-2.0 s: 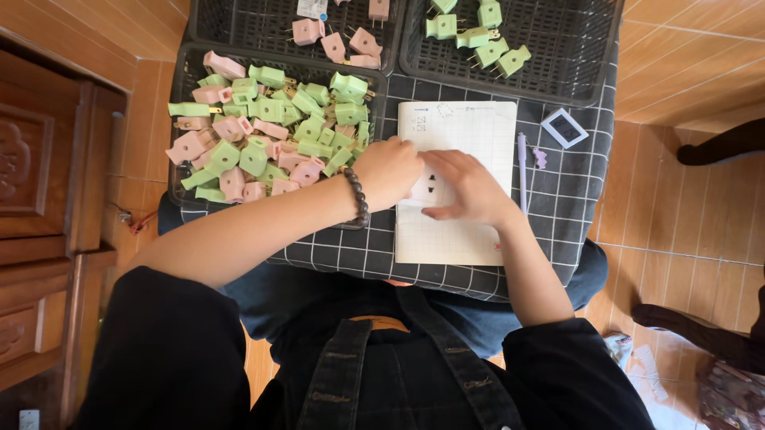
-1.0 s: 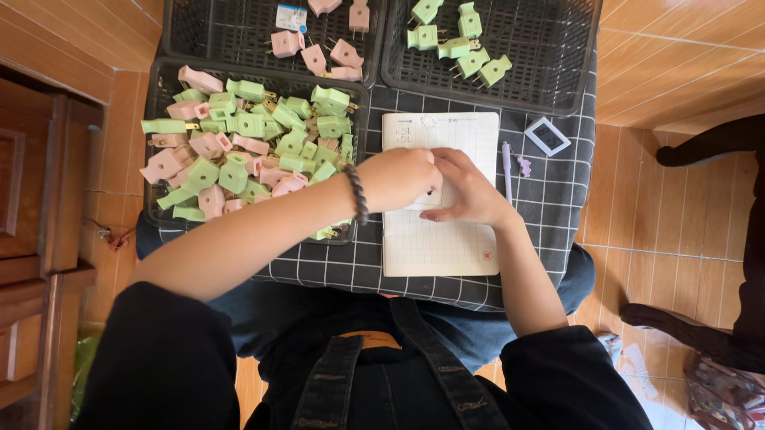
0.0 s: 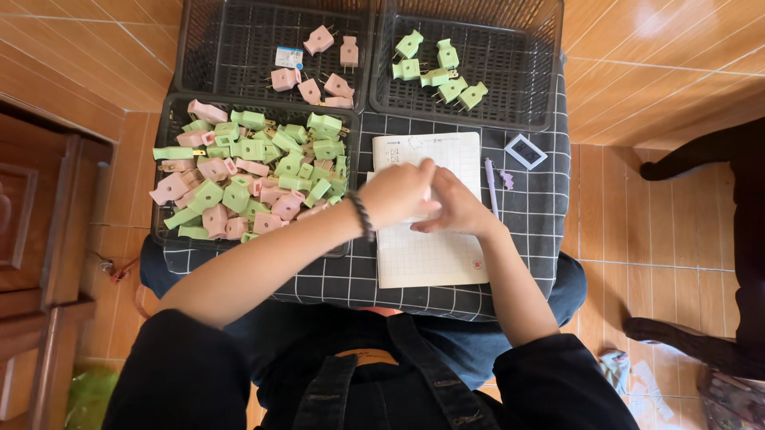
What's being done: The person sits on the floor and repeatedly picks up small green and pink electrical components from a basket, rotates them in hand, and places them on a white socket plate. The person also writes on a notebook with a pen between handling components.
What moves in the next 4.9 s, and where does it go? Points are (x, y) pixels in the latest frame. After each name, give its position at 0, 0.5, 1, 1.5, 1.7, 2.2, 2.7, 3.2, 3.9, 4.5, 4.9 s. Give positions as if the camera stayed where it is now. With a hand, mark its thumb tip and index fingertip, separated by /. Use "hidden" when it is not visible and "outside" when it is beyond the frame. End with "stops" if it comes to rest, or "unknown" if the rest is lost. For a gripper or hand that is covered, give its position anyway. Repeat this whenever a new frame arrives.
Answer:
pink plug: hidden (421, 182) hidden hidden hidden (321, 55) (326, 86) stops
purple pen: (491, 191) (491, 191) (491, 191) (491, 191) (491, 191) (491, 191) (491, 212) (584, 187) (454, 158) (452, 163) (451, 157)
white socket plate: (394, 198) (405, 203) (378, 185) (378, 187) (378, 185) (404, 212) (398, 221) stops
left hand: (441, 202)/(429, 179) (421, 182)/(432, 185) (410, 198)/(410, 175) (429, 195)/(425, 185) (435, 203)/(424, 187) (353, 101)/(323, 29) (432, 336)/(450, 326) (435, 321)/(432, 323) (436, 318)/(431, 321) stops
right hand: (413, 231)/(417, 177) (413, 231)/(416, 177) (407, 231)/(414, 169) (410, 233)/(413, 172) (412, 233)/(415, 177) (419, 243)/(414, 186) (485, 239)/(502, 240) (519, 222)/(528, 221) (405, 146)/(413, 152) (399, 152)/(407, 157) (406, 140)/(411, 150)

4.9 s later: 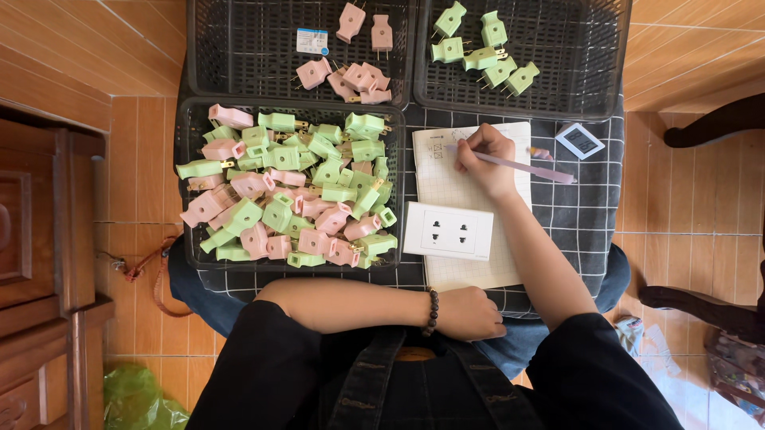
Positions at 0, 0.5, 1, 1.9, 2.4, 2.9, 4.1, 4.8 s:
pink plug: (251, 184) (251, 184) (251, 184) (251, 184) (258, 177) (265, 170) (522, 191) (530, 201)
purple pen: (516, 165) (511, 163) (514, 162) (563, 190) (554, 192) stops
left hand: (492, 325)/(490, 328) (491, 325)/(488, 327) (491, 327)/(489, 329) (502, 345)/(499, 344) (281, 197)/(280, 189) (280, 189)/(285, 169) (493, 209)/(519, 165) (496, 215)/(525, 173)
right hand: (458, 142)/(464, 153) (456, 141)/(461, 151) (455, 146)/(460, 156) (566, 218)/(587, 246) (568, 230)/(588, 225) (573, 212)/(592, 207) (531, 221)/(565, 179) (548, 226)/(579, 180)

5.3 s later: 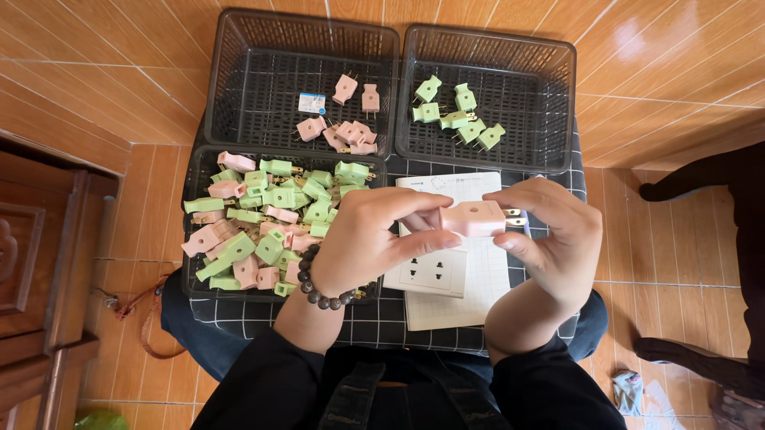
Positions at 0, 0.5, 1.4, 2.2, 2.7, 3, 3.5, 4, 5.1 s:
left hand: (454, 246)/(449, 207) (446, 228)/(450, 196) (462, 241)/(464, 196) (460, 224)/(461, 190) (470, 258)/(465, 210) (474, 243)/(472, 208) (457, 231)/(470, 222) (470, 250)/(480, 222) (443, 229)/(447, 200)
right hand: (499, 242)/(493, 202) (483, 240)/(495, 200) (484, 236)/(497, 195) (483, 226)/(495, 193) (500, 246)/(497, 215) (491, 258)/(502, 224) (495, 228)/(503, 217) (491, 240)/(502, 200) (500, 253)/(513, 202)

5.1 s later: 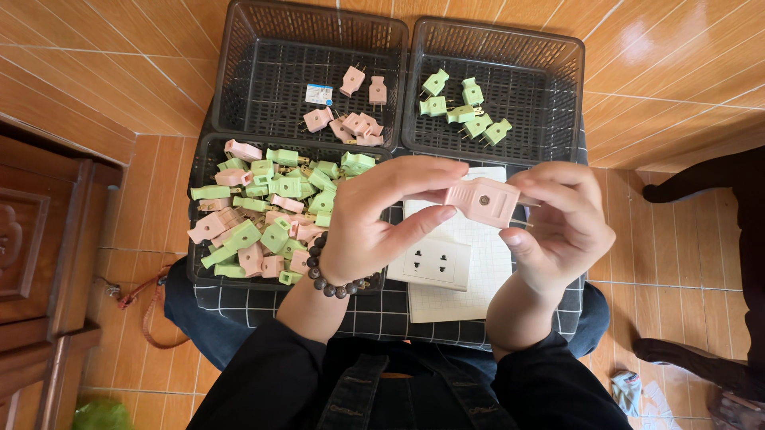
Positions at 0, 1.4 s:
pink plug: (484, 201) (465, 215)
left hand: (452, 209)/(457, 178) (471, 230)/(467, 188)
right hand: (509, 234)/(522, 186) (471, 227)/(493, 182)

